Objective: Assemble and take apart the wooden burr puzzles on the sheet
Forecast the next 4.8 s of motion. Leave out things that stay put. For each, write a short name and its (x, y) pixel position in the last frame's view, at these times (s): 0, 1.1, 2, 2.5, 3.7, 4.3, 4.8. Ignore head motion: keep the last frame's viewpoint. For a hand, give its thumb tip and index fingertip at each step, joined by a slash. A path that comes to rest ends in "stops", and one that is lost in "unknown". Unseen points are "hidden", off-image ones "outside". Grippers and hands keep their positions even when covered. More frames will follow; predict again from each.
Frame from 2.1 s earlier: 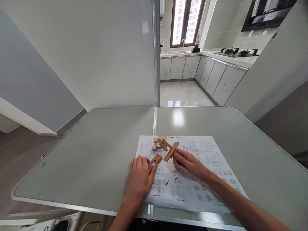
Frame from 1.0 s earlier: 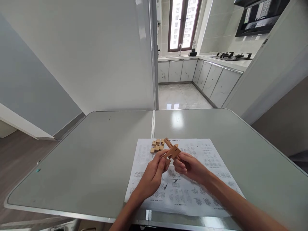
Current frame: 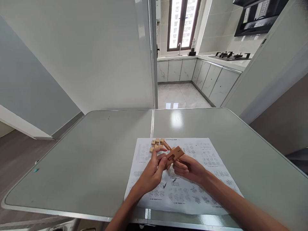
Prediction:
dark wooden cross puzzle: (168, 148) (168, 156) (168, 158) (185, 137) (196, 137) stops
light wooden burr puzzle: (156, 144) (156, 144) (156, 144) (156, 144) (158, 144) (166, 153) (163, 153)
left hand: (166, 157)/(167, 153) (165, 161)/(166, 168) (162, 158)/(165, 163) (152, 147)/(151, 147) (164, 156)/(159, 137) (177, 163)/(167, 149) (162, 163)/(161, 146)
right hand: (176, 156)/(187, 168) (176, 165)/(176, 174) (174, 167)/(175, 177) (186, 141)/(184, 146) (178, 146)/(181, 151) (174, 150)/(176, 153) (170, 162)/(168, 149)

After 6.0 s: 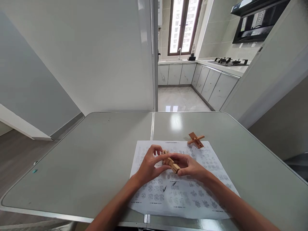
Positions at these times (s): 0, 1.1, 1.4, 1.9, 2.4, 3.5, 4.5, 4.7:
light wooden burr puzzle: (170, 162) (172, 157) (170, 157) (168, 156) (168, 162) (173, 165) (168, 162) (169, 161)
left hand: (170, 166)/(172, 155) (166, 158)/(168, 155) (164, 154)/(167, 154) (163, 153)/(166, 154) (167, 159)/(170, 154) (170, 161)/(174, 155) (170, 163)/(169, 155) (171, 164)/(171, 155)
right hand: (177, 174)/(165, 157) (181, 146)/(177, 143) (178, 147)/(175, 152) (177, 151)/(171, 155) (172, 158)/(172, 161) (172, 157)/(176, 161) (173, 156)/(172, 159) (174, 155)/(173, 157)

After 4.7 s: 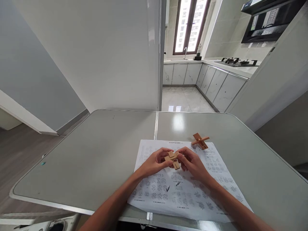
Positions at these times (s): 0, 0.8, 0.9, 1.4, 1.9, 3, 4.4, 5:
light wooden burr puzzle: (173, 160) (173, 159) (173, 159) (173, 159) (173, 162) (164, 150) (170, 160) (172, 156)
left hand: (175, 163)/(175, 154) (178, 172)/(175, 157) (178, 172)/(175, 157) (175, 165)/(175, 155) (173, 157)/(172, 160) (161, 145)/(163, 147) (168, 155)/(170, 157) (171, 155)/(169, 154)
right hand: (178, 154)/(177, 156) (178, 154)/(177, 157) (178, 154)/(177, 157) (178, 154)/(178, 157) (177, 156)/(177, 159) (173, 159)/(173, 158) (176, 158)/(176, 162) (174, 157)/(169, 152)

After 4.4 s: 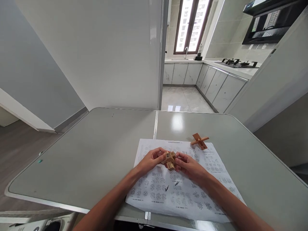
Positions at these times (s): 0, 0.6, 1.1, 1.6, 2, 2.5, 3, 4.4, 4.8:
left hand: (168, 155)/(170, 156) (171, 155)/(168, 154) (172, 158)/(170, 148) (177, 170)/(174, 152) (175, 168)/(171, 150) (176, 171)/(172, 150) (175, 172)/(174, 152) (174, 172)/(172, 151) (175, 172)/(171, 151)
right hand: (175, 158)/(175, 162) (173, 157)/(168, 152) (174, 156)/(167, 156) (175, 158)/(167, 159) (177, 153)/(171, 152) (176, 155)/(173, 157) (176, 156)/(174, 164) (176, 155)/(173, 164) (176, 157)/(171, 161)

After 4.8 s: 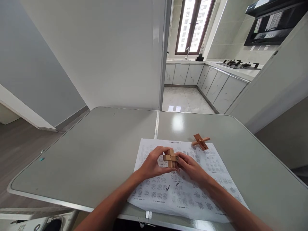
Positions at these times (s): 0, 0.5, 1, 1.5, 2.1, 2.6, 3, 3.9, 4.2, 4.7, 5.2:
light wooden burr puzzle: (171, 158) (171, 159) (171, 159) (171, 159) (176, 148) (187, 142) stops
left hand: (176, 172)/(173, 151) (177, 172)/(173, 152) (177, 172)/(173, 151) (175, 174)/(175, 152) (170, 159)/(166, 138) (166, 151)/(163, 145) (163, 149)/(162, 145) (148, 136)/(147, 147) (147, 136)/(146, 145) (149, 138)/(147, 141) (149, 137)/(147, 140)
right hand: (177, 157)/(172, 161) (177, 157)/(171, 160) (177, 157)/(172, 160) (176, 159)/(171, 164) (181, 149)/(177, 153) (187, 144)/(187, 144) (188, 144)/(188, 145) (178, 150)/(176, 142) (178, 150)/(175, 144) (177, 152)/(174, 152) (176, 152)/(174, 153)

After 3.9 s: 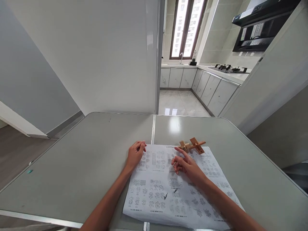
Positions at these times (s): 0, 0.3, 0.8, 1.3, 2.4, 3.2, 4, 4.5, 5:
light wooden burr puzzle: (184, 146) (184, 146) (184, 146) (184, 146) (185, 146) (182, 147) (168, 170) (166, 165) (166, 165)
left hand: (145, 142)/(145, 153) (144, 142)/(144, 151) (146, 144)/(144, 147) (147, 143)/(145, 146) (147, 143)/(145, 147) (151, 148)/(149, 150) (171, 187)/(174, 162) (169, 182)/(170, 159) (169, 180)/(169, 159)
right hand: (176, 155)/(174, 147) (176, 156)/(173, 149) (174, 158)/(172, 157) (174, 158)/(172, 159) (186, 145)/(182, 149) (181, 151)/(181, 160) (172, 173)/(177, 181) (170, 169)/(177, 177) (170, 168)/(177, 176)

